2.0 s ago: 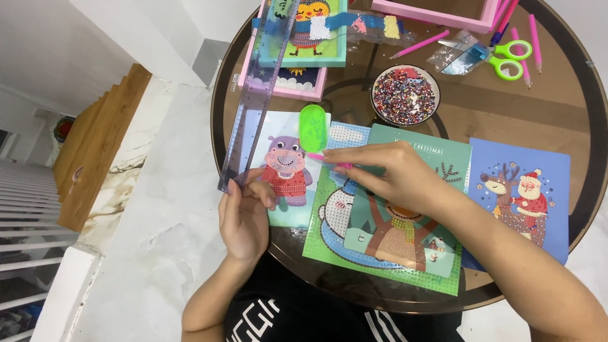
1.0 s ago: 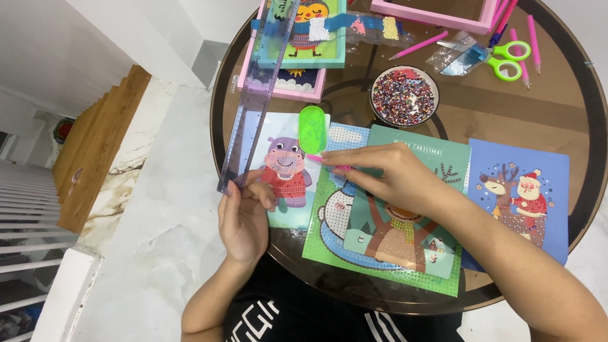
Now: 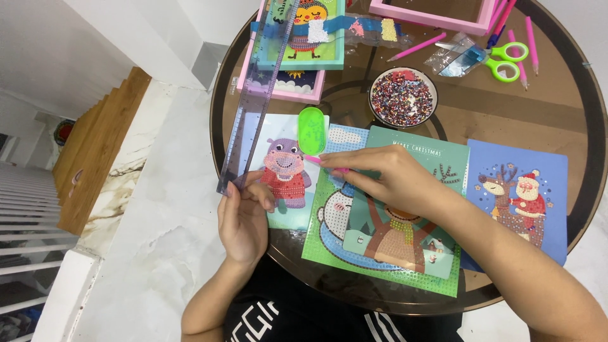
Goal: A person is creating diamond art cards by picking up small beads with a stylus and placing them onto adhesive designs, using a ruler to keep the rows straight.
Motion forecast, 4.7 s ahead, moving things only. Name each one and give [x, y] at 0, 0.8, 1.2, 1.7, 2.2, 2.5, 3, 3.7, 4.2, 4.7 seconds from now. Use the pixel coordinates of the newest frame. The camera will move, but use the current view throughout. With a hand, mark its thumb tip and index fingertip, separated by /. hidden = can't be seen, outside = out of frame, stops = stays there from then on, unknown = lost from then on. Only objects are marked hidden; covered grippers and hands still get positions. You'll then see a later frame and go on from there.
translucent blue ruler: [256, 93] [254, 84] [286, 92] [379, 167] [360, 124] stops
pink stylus pen: [326, 163] [363, 143] [544, 235] [576, 270] [594, 290] [561, 282] [561, 286] [517, 244] [472, 211] [474, 213]
left hand: [228, 187]/[260, 171] [227, 189]/[258, 173] [240, 193]/[268, 197] [271, 199]/[285, 222] [258, 193]/[285, 202] [260, 195]/[284, 205] [257, 196]/[280, 203] stops
right hand: [339, 173]/[318, 163] [379, 153]/[367, 141] [569, 244]/[518, 193] outside [537, 274]/[579, 300] [512, 278]/[551, 291] [514, 285]/[543, 295] [495, 245]/[520, 247] [492, 215]/[488, 223] [477, 215]/[487, 228]

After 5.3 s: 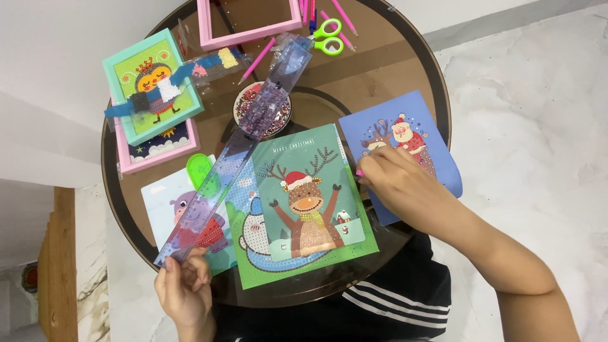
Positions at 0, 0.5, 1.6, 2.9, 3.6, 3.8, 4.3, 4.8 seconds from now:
translucent blue ruler: [236, 151] [236, 151] [237, 153] [239, 154] [257, 165] [285, 194] [290, 222] [298, 218]
pink stylus pen: [360, 173] [354, 181] hidden [355, 183] [448, 182] [429, 206] [389, 235] [387, 234]
left hand: [169, 260]/[200, 252] [170, 260]/[201, 254] [170, 261]/[199, 256] [169, 261]/[201, 258] [174, 262]/[207, 263] [186, 261]/[215, 273] [186, 261]/[212, 286] [225, 263]/[212, 236]
right hand: [369, 178]/[375, 182] [379, 178]/[366, 186] [366, 185]/[363, 197] [374, 176]/[369, 186] [412, 174]/[440, 189] [387, 191]/[423, 211] [360, 204]/[380, 220] [357, 201]/[375, 216]

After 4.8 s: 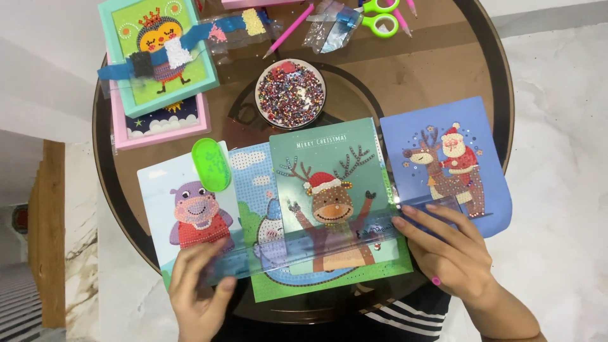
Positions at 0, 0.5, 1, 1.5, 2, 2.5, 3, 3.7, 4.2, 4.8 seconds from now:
translucent blue ruler: [325, 239] [330, 233] [332, 231] [332, 231] [332, 231] [333, 232] [334, 233] [334, 234] [333, 233] [339, 233]
pink stylus pen: [436, 280] [429, 269] [426, 263] [426, 264] [425, 263] [425, 263] [425, 266] [419, 263] [423, 264] [492, 238]
left hand: [233, 279]/[220, 243] [254, 268]/[248, 243] [253, 267]/[250, 243] [255, 266]/[251, 244] [255, 269]/[251, 245] [261, 270]/[257, 249] [262, 272]/[258, 251] [263, 274]/[259, 252] [261, 272]/[259, 250] [265, 274]/[261, 246]
right hand: [400, 232]/[423, 255] [409, 223]/[425, 258] [406, 221]/[420, 252] [406, 223]/[423, 255] [407, 221]/[423, 255] [406, 222]/[423, 256] [406, 228]/[423, 259] [406, 229]/[421, 256] [403, 232]/[420, 254] [524, 287]/[501, 272]

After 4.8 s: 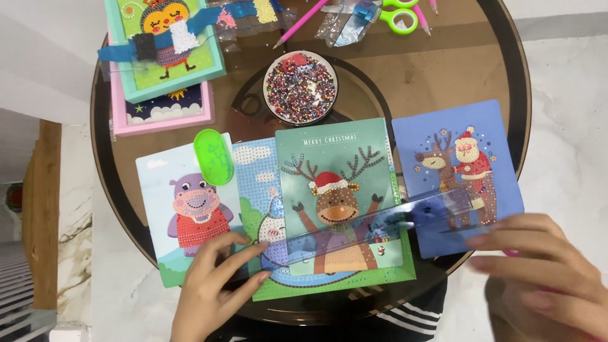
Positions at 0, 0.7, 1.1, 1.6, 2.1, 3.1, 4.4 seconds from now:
pink stylus pen: [511, 253] [340, 213] [267, 170] [269, 198] [274, 207] [278, 221] [284, 218]
right hand: [544, 307]/[518, 288] [367, 195]/[322, 176] [306, 180]/[276, 200] [282, 208]/[296, 213] [283, 214]/[285, 212] [288, 219]/[283, 216] [289, 218]/[287, 215]

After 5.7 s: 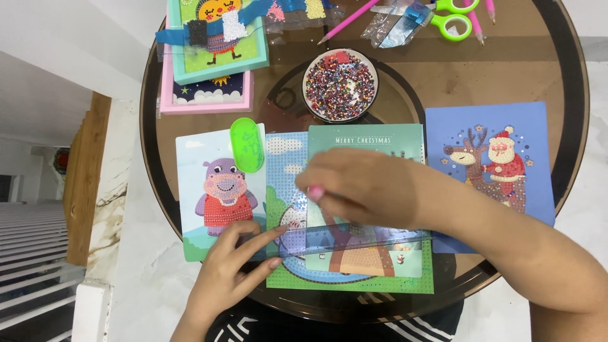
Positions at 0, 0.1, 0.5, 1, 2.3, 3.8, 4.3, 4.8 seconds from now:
translucent blue ruler: [357, 235] [357, 235] [354, 231] [352, 225] stops
pink stylus pen: [314, 193] [327, 161] [337, 85] [382, 71] [366, 76] [364, 77] [370, 72] [377, 87]
right hand: [315, 196]/[322, 201] [318, 174]/[321, 177] [367, 100]/[354, 81] [368, 68]/[373, 73] [354, 81]/[367, 96] [352, 84]/[369, 99] [357, 78]/[374, 94] [376, 76]/[375, 91]

